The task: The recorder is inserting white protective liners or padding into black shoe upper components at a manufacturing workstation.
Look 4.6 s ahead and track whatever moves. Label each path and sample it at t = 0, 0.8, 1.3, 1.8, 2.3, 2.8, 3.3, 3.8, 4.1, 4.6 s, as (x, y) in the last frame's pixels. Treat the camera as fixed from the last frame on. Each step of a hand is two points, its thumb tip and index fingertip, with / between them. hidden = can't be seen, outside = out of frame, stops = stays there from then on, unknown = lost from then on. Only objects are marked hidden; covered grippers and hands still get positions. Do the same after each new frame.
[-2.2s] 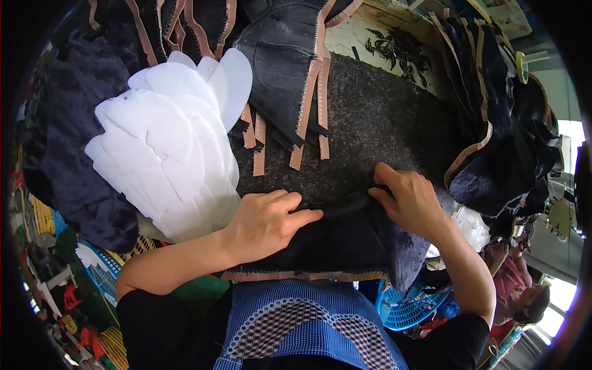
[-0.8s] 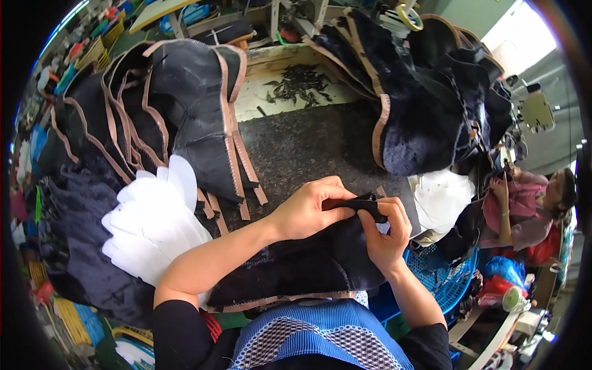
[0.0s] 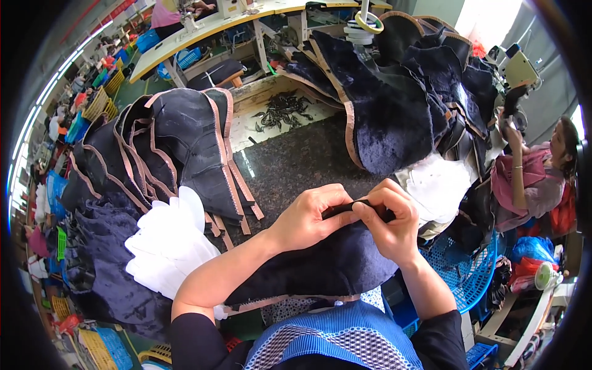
black fur-lined shoe upper: (314, 261) (332, 235) (319, 222) (322, 226) (325, 235) (317, 228) (322, 232) (325, 260) (274, 277) (272, 192)
left hand: (357, 218)/(351, 211) (283, 241)/(288, 225) (312, 262)/(340, 234) (340, 271)/(356, 247) (351, 295)/(379, 260) (376, 290)/(397, 247) (345, 208)/(340, 197) (333, 199)/(351, 187) (227, 309)/(254, 268) (210, 237)/(181, 136)
right hand: (357, 207)/(364, 206) (350, 279)/(346, 273) (372, 266)/(377, 231) (392, 214)/(397, 206) (373, 197)/(373, 186) (356, 181)/(358, 175) (375, 230)/(384, 201) (392, 260)/(362, 237) (327, 249)/(323, 207) (332, 140)/(358, 150)

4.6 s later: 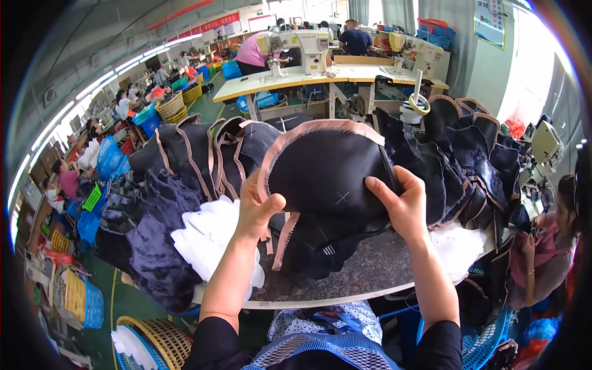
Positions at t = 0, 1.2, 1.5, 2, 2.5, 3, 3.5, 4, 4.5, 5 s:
black fur-lined shoe upper: (326, 199) (336, 198) (344, 204) (328, 202) (332, 222) (326, 216) (409, 180) (418, 173) (415, 179) (415, 179)
black shoe upper with tan trim: (254, 143) (254, 143) (254, 143) (254, 143) (254, 143) (254, 143) (254, 143) (254, 143) (254, 143) (261, 167)
left hand: (286, 203)/(282, 150) (331, 205)/(332, 178) (320, 227)/(323, 190) (321, 212)/(327, 192) (336, 200)/(341, 200) (331, 186)/(334, 180) (375, 152)/(384, 150) (382, 151)/(399, 145) (343, 211)/(356, 196) (299, 187)/(286, 175)
right hand: (367, 180)/(383, 192) (385, 168)/(371, 174) (391, 171)/(374, 173) (419, 189)/(378, 200) (363, 202)/(354, 219) (340, 221)/(335, 220) (433, 237)/(414, 234) (409, 202)/(419, 184) (412, 268)/(395, 271) (457, 345)/(383, 367)

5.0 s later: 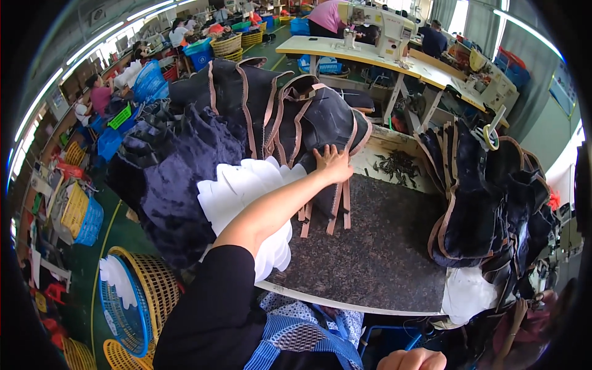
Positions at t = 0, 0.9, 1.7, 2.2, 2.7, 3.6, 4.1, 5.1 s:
black shoe upper with tan trim: (328, 139) (341, 155) (380, 273) (394, 277) (387, 266) stops
white half-moon liner: hidden hidden hidden hidden hidden (466, 289) (537, 298) (437, 292)
left hand: (351, 170)/(341, 152) (346, 143)/(362, 135) (394, 283)/(403, 275) (395, 277)/(394, 273) (364, 365)/(368, 347) (412, 331)/(442, 308) (457, 307)/(457, 299) (442, 260)/(442, 258)
right hand: outside outside outside outside (424, 346)/(422, 341) (449, 303)/(454, 298) (529, 308)/(531, 306) (440, 314)/(446, 311)

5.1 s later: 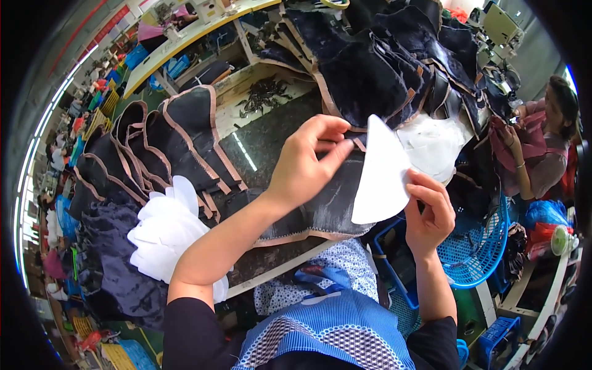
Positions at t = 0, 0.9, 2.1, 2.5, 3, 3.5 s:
white half-moon liner: (381, 176) (397, 197) (398, 207) (363, 212) (361, 213) (385, 188)
left hand: (348, 143)/(351, 141) (384, 192)/(375, 195) (377, 218)/(369, 221) (345, 213)/(333, 216) (345, 217)/(335, 216) (308, 253)/(308, 232)
right hand: (406, 193)/(409, 187) (412, 206)/(408, 212) (418, 206)/(412, 212) (376, 214)/(378, 226) (375, 216)/(381, 227) (401, 193)/(409, 199)

